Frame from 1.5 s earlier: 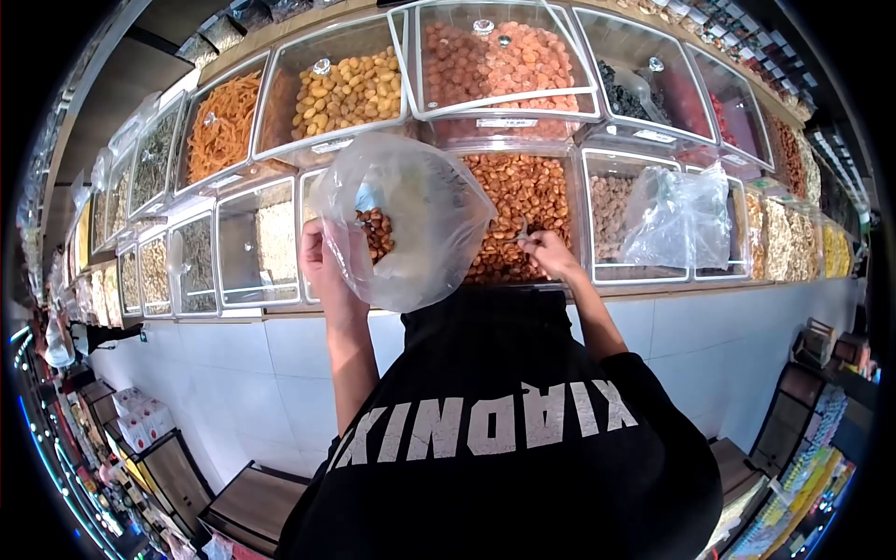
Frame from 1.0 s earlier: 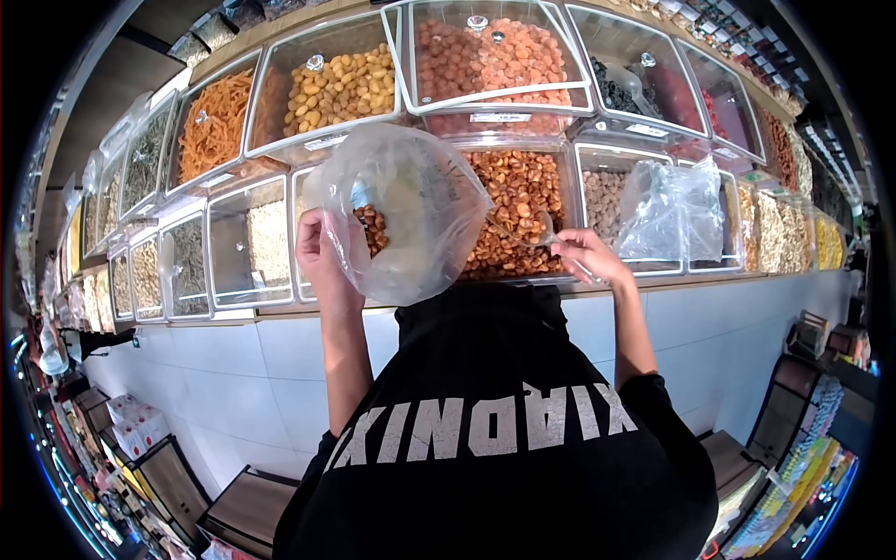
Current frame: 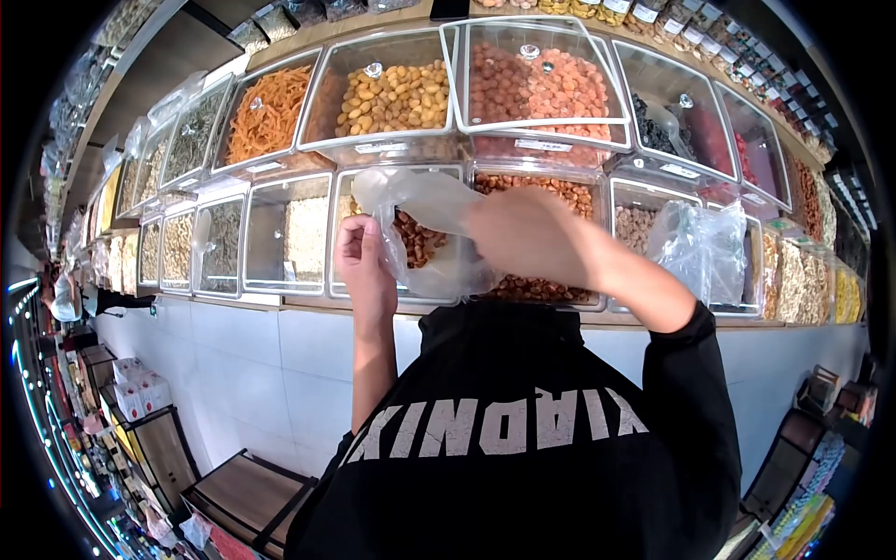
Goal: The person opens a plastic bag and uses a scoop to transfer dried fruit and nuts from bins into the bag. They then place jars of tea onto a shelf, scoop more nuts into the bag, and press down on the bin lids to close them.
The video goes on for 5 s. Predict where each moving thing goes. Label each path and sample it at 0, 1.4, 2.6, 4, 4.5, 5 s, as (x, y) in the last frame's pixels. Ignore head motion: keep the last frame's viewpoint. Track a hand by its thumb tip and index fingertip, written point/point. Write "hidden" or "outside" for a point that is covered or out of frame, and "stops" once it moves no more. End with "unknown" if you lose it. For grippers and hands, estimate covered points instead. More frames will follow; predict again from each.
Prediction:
clear plastic bag of brown nuts: (424, 241) (441, 223) (434, 218) (454, 218) (417, 223) (433, 212)
clear plastic scoop: (434, 203) (554, 256) (586, 196) (567, 226) (431, 222) (565, 242)
left hand: (370, 223)/(374, 225) (377, 208)/(379, 207) (367, 208)/(367, 210) (399, 200)/(397, 200) (381, 206)/(380, 208) (358, 199)/(361, 199)
right hand: (497, 243)/(501, 244) (577, 274)/(581, 289) (627, 235)/(633, 247) (616, 245)/(630, 265) (447, 247)/(459, 243) (597, 268)/(601, 284)

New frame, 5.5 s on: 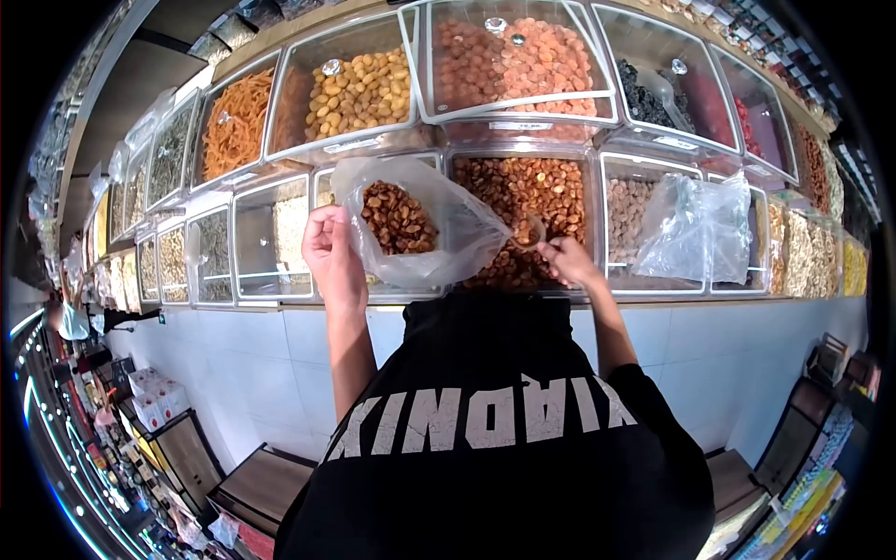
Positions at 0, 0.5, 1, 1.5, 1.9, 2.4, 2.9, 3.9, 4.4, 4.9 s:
clear plastic bag of brown nuts: (412, 223) (414, 222) (391, 227) (417, 216) (419, 224) (426, 224) (410, 225) (409, 220) (392, 232) (367, 221)
clear plastic scoop: (529, 232) (546, 230) (409, 220) (575, 239) (525, 227) (541, 235) (518, 223) (547, 224) (526, 228) (526, 228)
left hand: (340, 212)/(342, 212) (346, 207)/(346, 208) (340, 217)/(339, 218) (346, 206)/(346, 206) (344, 216)/(345, 216) (358, 211)/(357, 212) (357, 209)/(356, 209) (327, 213)/(329, 213) (320, 239)/(322, 237) (339, 275)/(270, 243)
right hand: (539, 244)/(550, 262) (596, 247)/(609, 267) (450, 249)/(454, 239) (596, 261)/(605, 264) (535, 238)/(544, 256) (573, 254)/(578, 271) (576, 251)/(577, 263) (571, 245)/(575, 258) (419, 262)/(428, 183) (369, 180)/(357, 180)

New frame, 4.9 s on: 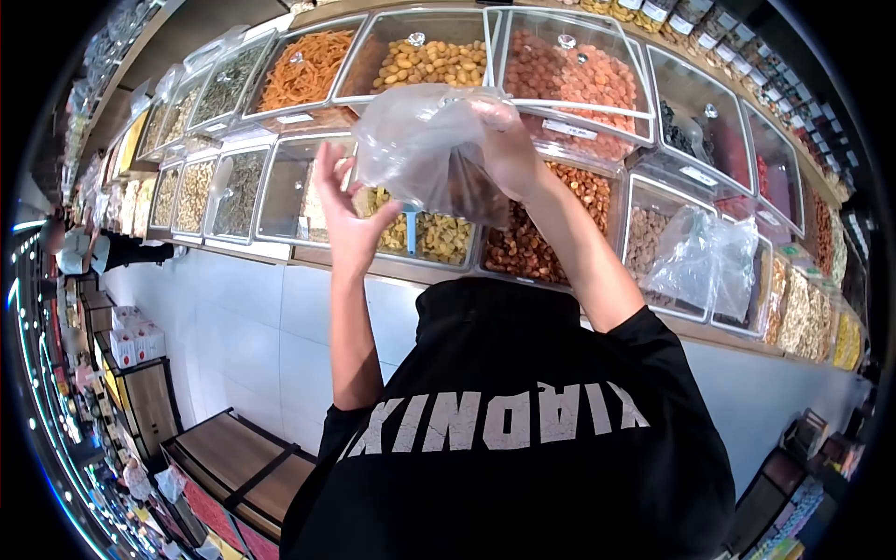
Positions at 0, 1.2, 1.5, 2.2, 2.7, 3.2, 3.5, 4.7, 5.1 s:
clear plastic bag of brown nuts: (437, 154) (409, 227) (423, 231) (423, 240) (416, 242) (419, 251) (420, 248) (438, 232) (388, 187)
left hand: (397, 194)/(339, 149) (400, 235)/(414, 244) (402, 240)/(403, 235) (417, 269)/(411, 262) (389, 265)/(411, 290) (406, 268)/(418, 273) (406, 273)/(420, 293) (401, 220)/(414, 228) (355, 174)/(363, 194)
right hand: (453, 117)/(437, 120) (416, 247)/(418, 228) (415, 254)/(421, 244) (421, 281)/(420, 252) (412, 270)/(419, 269) (420, 280)/(449, 278) (430, 275)/(428, 284) (567, 372)/(552, 401) (606, 331)/(598, 354)

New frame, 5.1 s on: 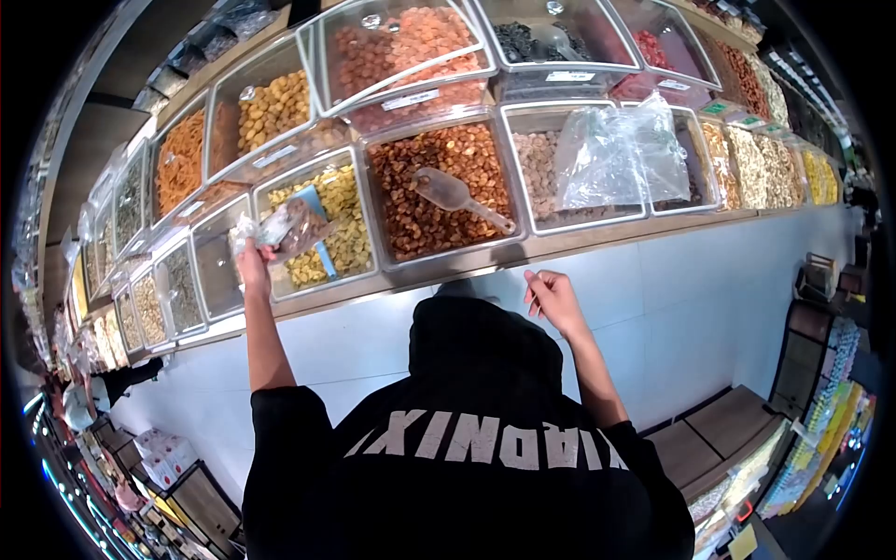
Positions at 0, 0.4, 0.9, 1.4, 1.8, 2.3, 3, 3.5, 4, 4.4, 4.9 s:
clear bin lid with white rim and knob: (389, 45) (389, 45) (389, 45) (389, 45) (384, 37) (386, 70) (463, 178) (447, 188) (440, 183) stops
left hand: (250, 235)/(263, 248) (350, 199)/(370, 203) (563, 152)/(558, 149) (346, 144)/(355, 144) (321, 104)/(334, 115) (328, 153)/(337, 162) (397, 272)/(399, 280) (445, 193)/(424, 171) (445, 185)/(434, 172) stops
right hand: (526, 272)/(529, 298) (643, 194)/(657, 194) (679, 177)/(679, 184) (620, 107)/(626, 105) (466, 18)/(478, 19) (457, 41)/(478, 68) (547, 206)/(532, 206) (512, 201)/(500, 203) (505, 192)/(495, 199) (507, 198)/(526, 212) (474, 205)/(487, 160)

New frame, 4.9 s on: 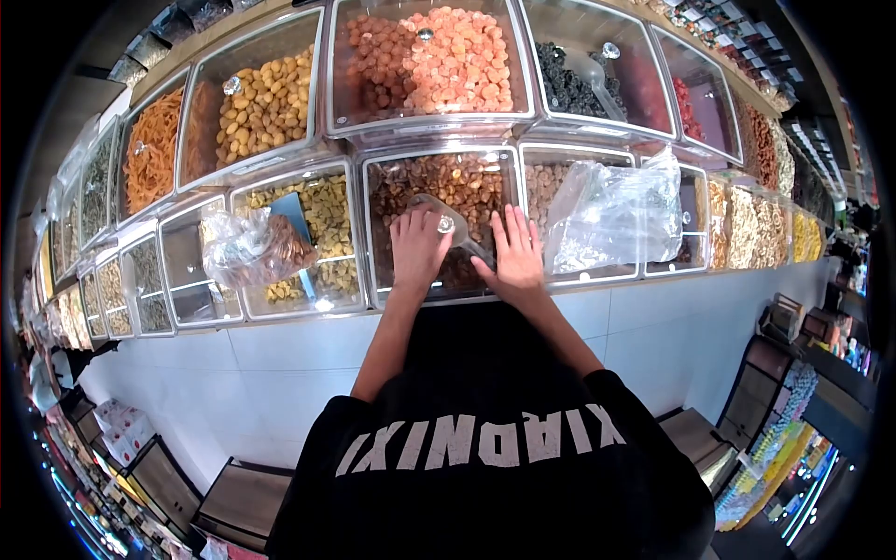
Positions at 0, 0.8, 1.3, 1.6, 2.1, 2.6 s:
left hand: (449, 232)/(439, 212) (421, 232)/(403, 198) (423, 243)/(408, 204) (424, 238)/(409, 201) (430, 234)/(418, 199) (449, 291)/(431, 256)
right hand: (477, 258)/(500, 213) (430, 245)/(440, 203) (476, 293)/(491, 242) (471, 298)/(486, 245) (439, 247)/(458, 196) (443, 243)/(457, 199)

